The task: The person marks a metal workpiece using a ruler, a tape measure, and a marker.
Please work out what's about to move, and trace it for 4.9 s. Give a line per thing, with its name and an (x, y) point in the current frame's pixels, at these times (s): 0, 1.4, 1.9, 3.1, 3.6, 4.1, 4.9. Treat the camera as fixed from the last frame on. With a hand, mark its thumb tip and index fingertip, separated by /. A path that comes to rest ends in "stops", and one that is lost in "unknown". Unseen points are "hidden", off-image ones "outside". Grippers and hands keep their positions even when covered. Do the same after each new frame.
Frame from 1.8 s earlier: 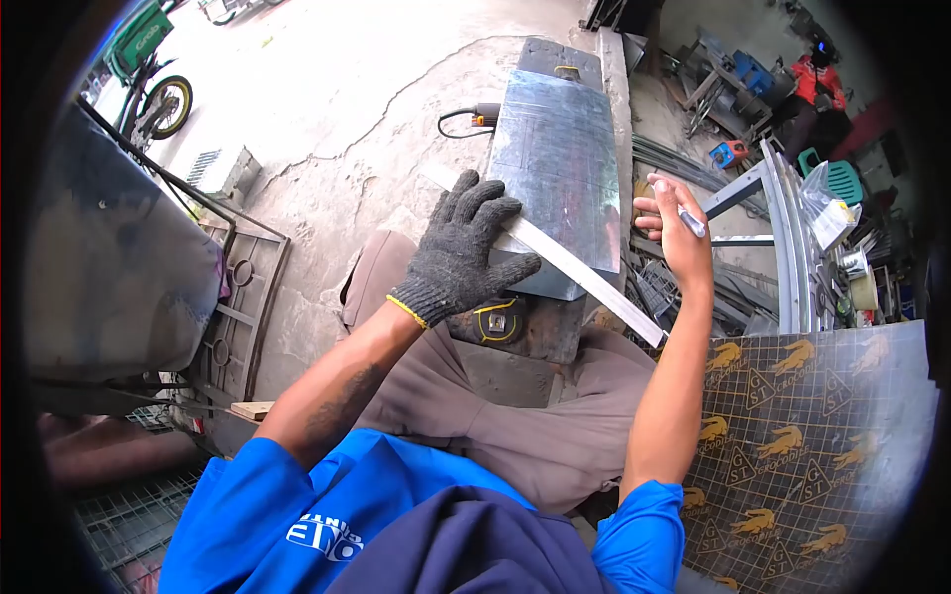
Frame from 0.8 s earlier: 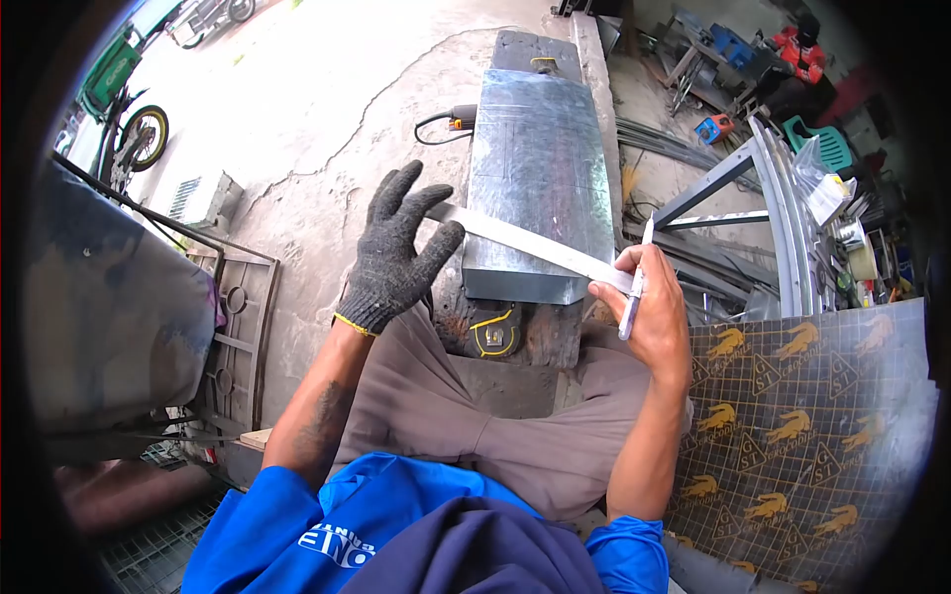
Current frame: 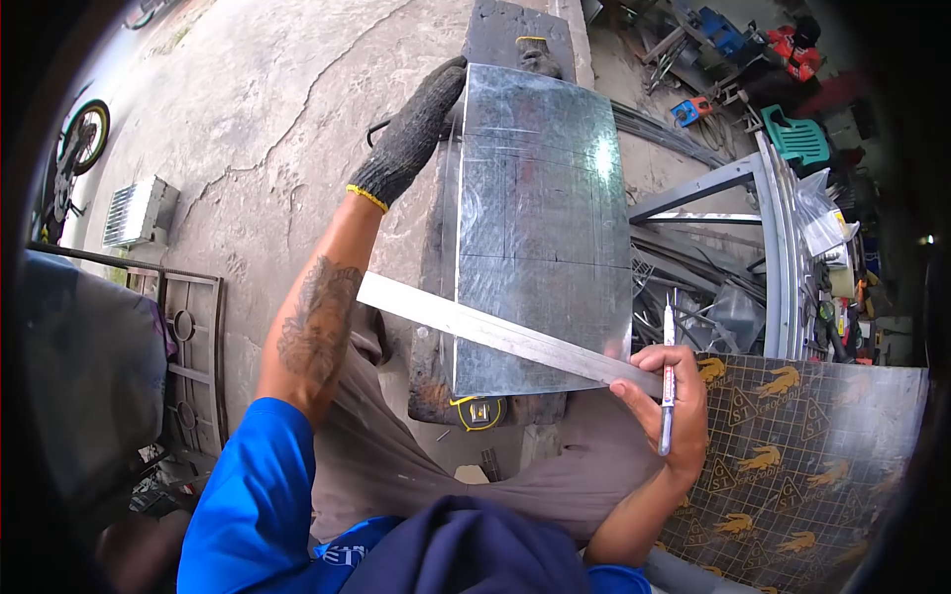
steel ruler: (513, 340) (507, 352) (507, 352) (513, 339) (542, 337) (522, 446) (513, 380)
white marker pen: (669, 374) (682, 245) (607, 191) (599, 398) (623, 432) (620, 508) (579, 417)
black and yellow tape measure: (478, 411) (478, 411) (478, 411) (478, 411) (485, 396) (521, 459) (462, 483)
galvanized sheet metal workpiece: (542, 223) (535, 237) (532, 227) (534, 248) stops
left hand: (454, 87)/(466, 64) (466, 93)/(463, 87) (469, 93)/(466, 91) (356, 87)/(377, 88) (509, 468)/(520, 439) (504, 507)/(532, 476) (478, 499)/(485, 449)
right hand: (611, 387)/(648, 364) (718, 215)/(648, 199) (551, 142)/(565, 166) (560, 368)/(578, 354) (622, 406)/(622, 398) (607, 479)/(610, 494) (576, 406)/(565, 401)

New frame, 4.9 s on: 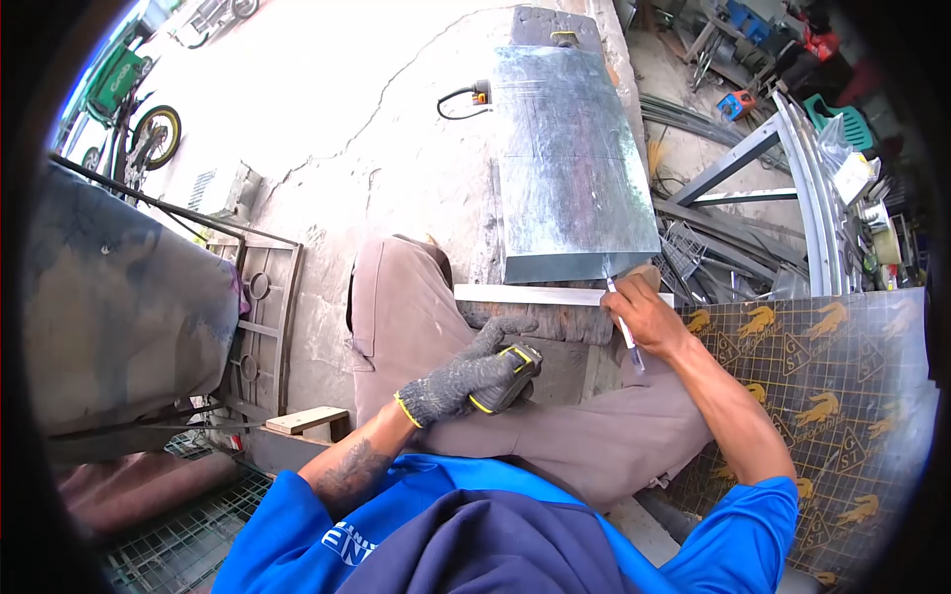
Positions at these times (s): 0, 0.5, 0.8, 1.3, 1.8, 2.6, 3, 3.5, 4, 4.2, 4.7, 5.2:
steel ruler: (562, 297) (482, 241) stops
white marker pen: (623, 324) (621, 352) (628, 113) (617, 89) (590, 109) (605, 117) (600, 115) (600, 112) (619, 48) (598, 67) (618, 78) (617, 75)
black and yellow tape measure: (505, 377) (479, 356) (504, 139) (438, 155) (428, 172) (434, 170) (432, 171) (431, 167) (436, 172) (439, 172) (432, 171) (428, 166)
left hand: (516, 368)/(529, 334) (507, 318)/(516, 308) (549, 111)/(543, 71) (416, 92)/(391, 82) (411, 112)/(383, 99) (412, 117)/(386, 105) (415, 115)/(388, 103) (418, 112)/(393, 101) (421, 108)/(397, 98) stops
right hand: (619, 316)/(608, 305) (587, 358)/(600, 336) (567, 92)/(579, 56) (576, 74)/(580, 63) (560, 88)/(566, 81) (579, 98)/(584, 90) (575, 93)/(581, 87) (576, 90)/(582, 85) (596, 14)/(579, 35) (559, 38)/(552, 61) (564, 66)/(582, 82) (557, 69)/(578, 88)

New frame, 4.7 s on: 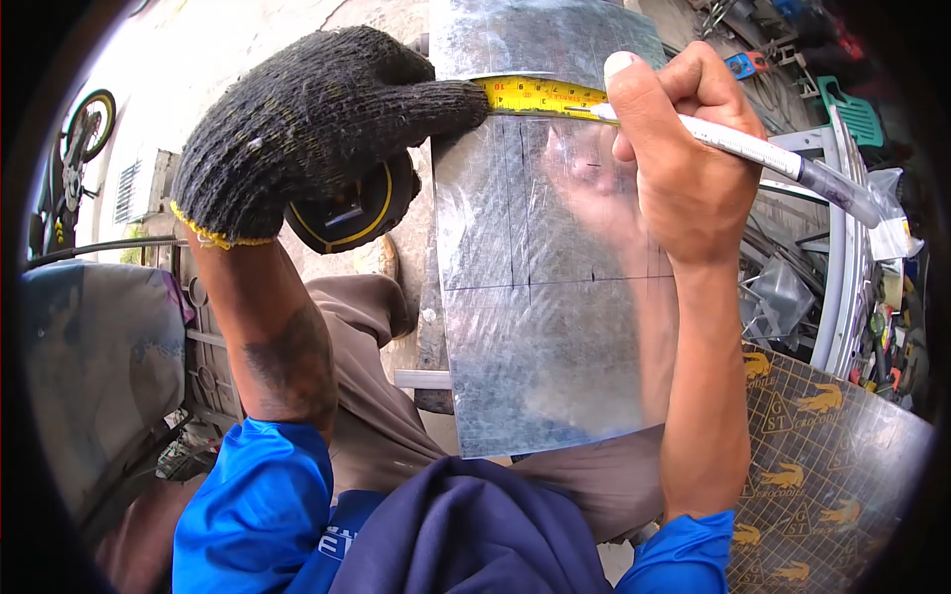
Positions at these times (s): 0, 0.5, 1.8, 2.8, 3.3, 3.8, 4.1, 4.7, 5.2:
white marker pen: (736, 143) (728, 123) (722, 122) (770, 205) (777, 185) (768, 186) (761, 183) (757, 195) (756, 186)
black and yellow tape measure: (349, 203) (343, 198) (346, 200) (336, 192) (317, 221) (329, 238) (338, 245) hidden hidden
left hand: (315, 110)/(283, 92) (313, 117)/(281, 102) (311, 112)/(283, 101) (293, 104)/(271, 97) (279, 113)/(261, 107) (292, 117)/(273, 114) (312, 118)/(290, 114) unknown
right hand: (611, 63)/(644, 111) (590, 63)/(629, 118) (591, 65)/(621, 116) (704, 132)/(703, 127) (707, 137)/(704, 133) (697, 153)/(690, 143) (692, 155)/(682, 146) (699, 153)/(684, 142) (707, 145)/(689, 141)

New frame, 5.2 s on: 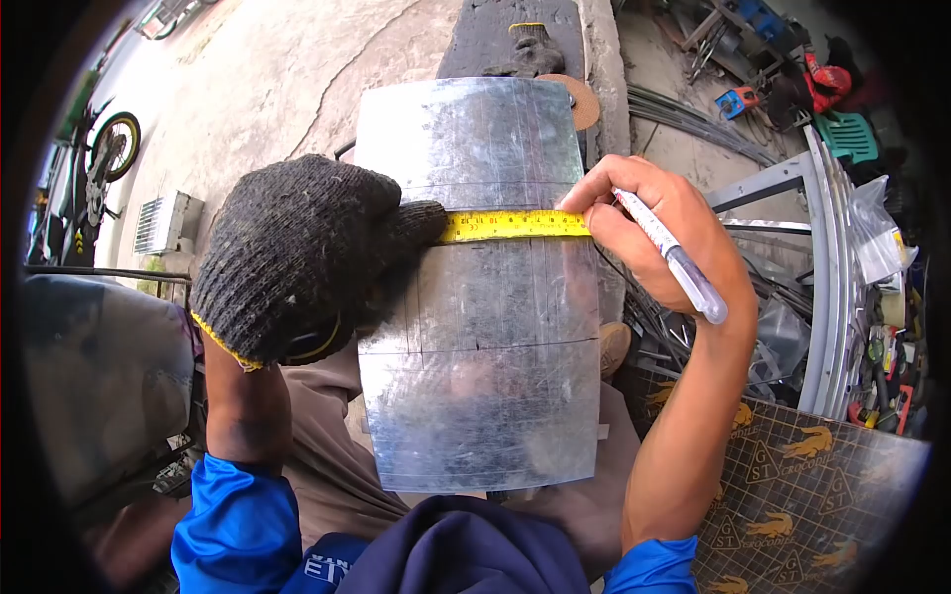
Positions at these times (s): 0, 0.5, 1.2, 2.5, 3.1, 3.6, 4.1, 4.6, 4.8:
white marker pen: (661, 241) (668, 235) (679, 249) (636, 150) (625, 150) (625, 150) (630, 154) (581, 312) (560, 333)
black and yellow tape measure: hidden (305, 327) (318, 321) (322, 327) (322, 328) (325, 329) (320, 330) (271, 330) (292, 347)
right hand: (599, 210)/(586, 208) (598, 207)/(583, 209) (597, 194)/(599, 194) (546, 128)/(574, 183) (535, 130)/(567, 186) (530, 134)/(562, 190) (546, 105)/(564, 174) (494, 276)/(501, 241) (480, 277)/(482, 249)

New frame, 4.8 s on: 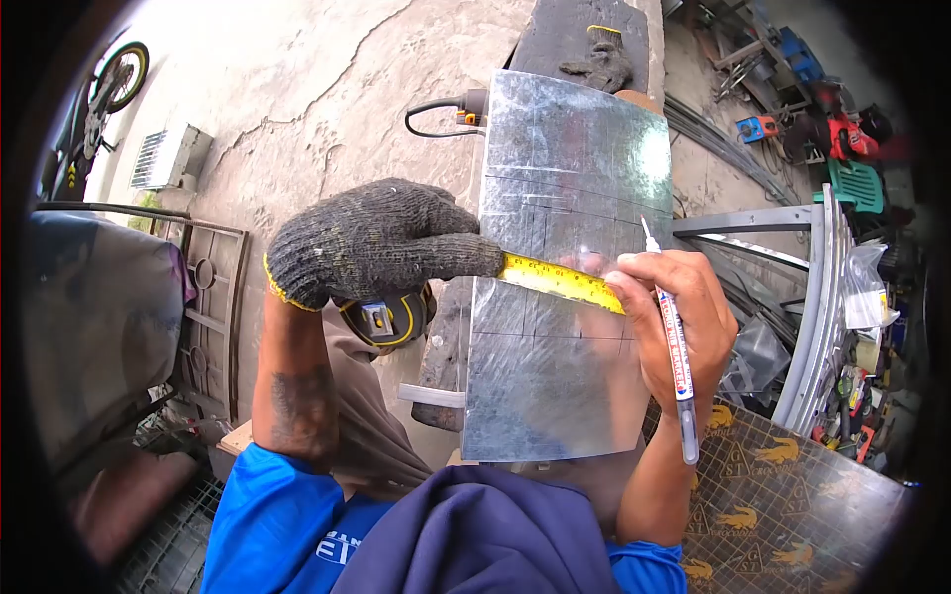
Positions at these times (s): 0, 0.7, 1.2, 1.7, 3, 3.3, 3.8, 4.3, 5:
white marker pen: (675, 339) (566, 386) (519, 369) (519, 365) (526, 359) (526, 358) (526, 356) (648, 340) (655, 268)
black and yellow tape measure: (386, 316) (432, 206) (459, 193) (467, 194) stops
left hand: (476, 261)/(475, 251) (511, 174)/(492, 174) (537, 173)/(509, 150) (520, 190)/(522, 171) (528, 180)/(530, 163) (531, 182)/(534, 164) (530, 192)/(530, 176) (540, 188)/(537, 173) (529, 190)/(529, 173)
right hand: (609, 281)/(629, 263) (537, 312)/(555, 302) (507, 327)/(511, 297) (510, 322)/(509, 284) (513, 317)/(512, 281) (514, 314)/(513, 281) (514, 315)/(513, 281) (580, 260)/(583, 232) (597, 207)/(618, 240)

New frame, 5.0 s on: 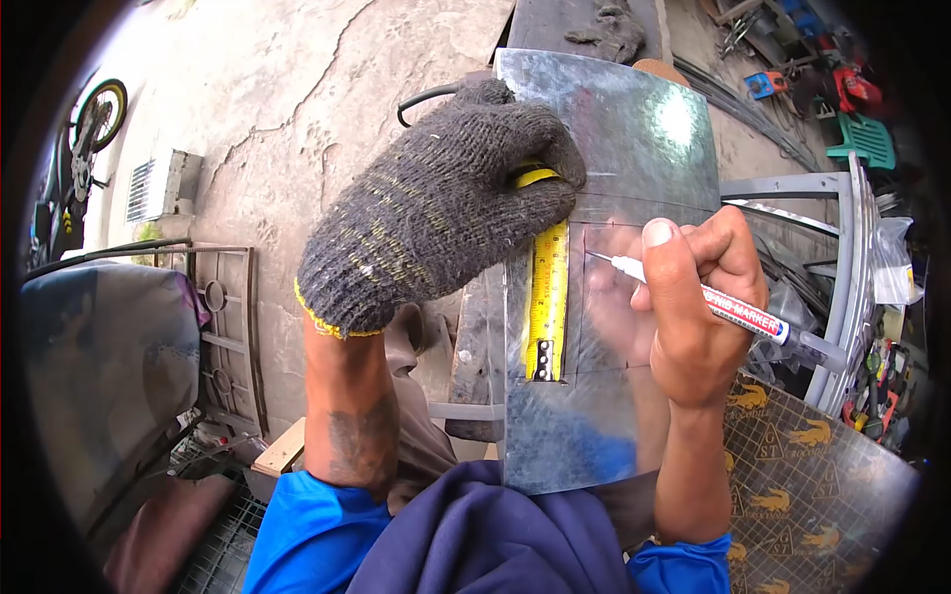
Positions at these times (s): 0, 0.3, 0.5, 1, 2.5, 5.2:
white marker pen: (716, 303) (720, 305) (718, 307) (714, 312) (715, 340) (685, 421)
right hand: (647, 226)/(672, 266) (653, 226)/(673, 266) (643, 230)/(672, 281) (616, 239)/(666, 285) (624, 282)/(651, 292) (674, 376)/(704, 349)

